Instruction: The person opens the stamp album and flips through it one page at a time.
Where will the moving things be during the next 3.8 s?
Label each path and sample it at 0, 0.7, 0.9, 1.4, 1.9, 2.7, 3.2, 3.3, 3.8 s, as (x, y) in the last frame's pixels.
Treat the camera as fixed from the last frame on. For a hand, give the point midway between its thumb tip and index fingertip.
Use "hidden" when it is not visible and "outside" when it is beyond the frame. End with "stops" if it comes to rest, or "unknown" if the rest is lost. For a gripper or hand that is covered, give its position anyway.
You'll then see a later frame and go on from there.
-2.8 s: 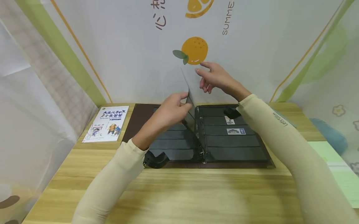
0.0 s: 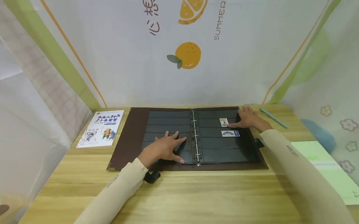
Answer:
black album page with two pale stamps: (225, 135) (226, 135) (226, 134) (226, 132) (227, 128) (219, 115) (212, 115) (211, 114) (205, 114)
right hand: (235, 117) (231, 118) (233, 115) (234, 109) (237, 98) (222, 77) (208, 74) (207, 73) (202, 72)

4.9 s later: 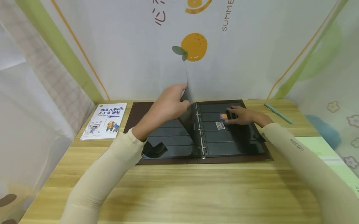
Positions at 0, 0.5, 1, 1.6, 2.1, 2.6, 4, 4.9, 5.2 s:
black album page with two pale stamps: (190, 113) (180, 118) (174, 126) (174, 130) stops
black album page with orange and grey stamps: (230, 129) (230, 129) (230, 129) (230, 129) (230, 129) (230, 129) (227, 111) (218, 107) (216, 107)
left hand: (186, 91) (160, 104) (149, 124) (151, 135) (185, 138) stops
right hand: (226, 114) (228, 118) (228, 118) (228, 118) (238, 111) (239, 113) (237, 78) (222, 70) (216, 70)

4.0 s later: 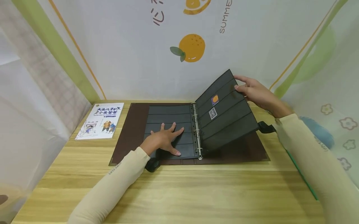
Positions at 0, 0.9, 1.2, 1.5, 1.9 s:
black album page with orange and grey stamps: (224, 112) (215, 108) (213, 108) (209, 108) (204, 116)
right hand: (235, 79) (219, 71) (214, 71) (208, 70) (201, 70)

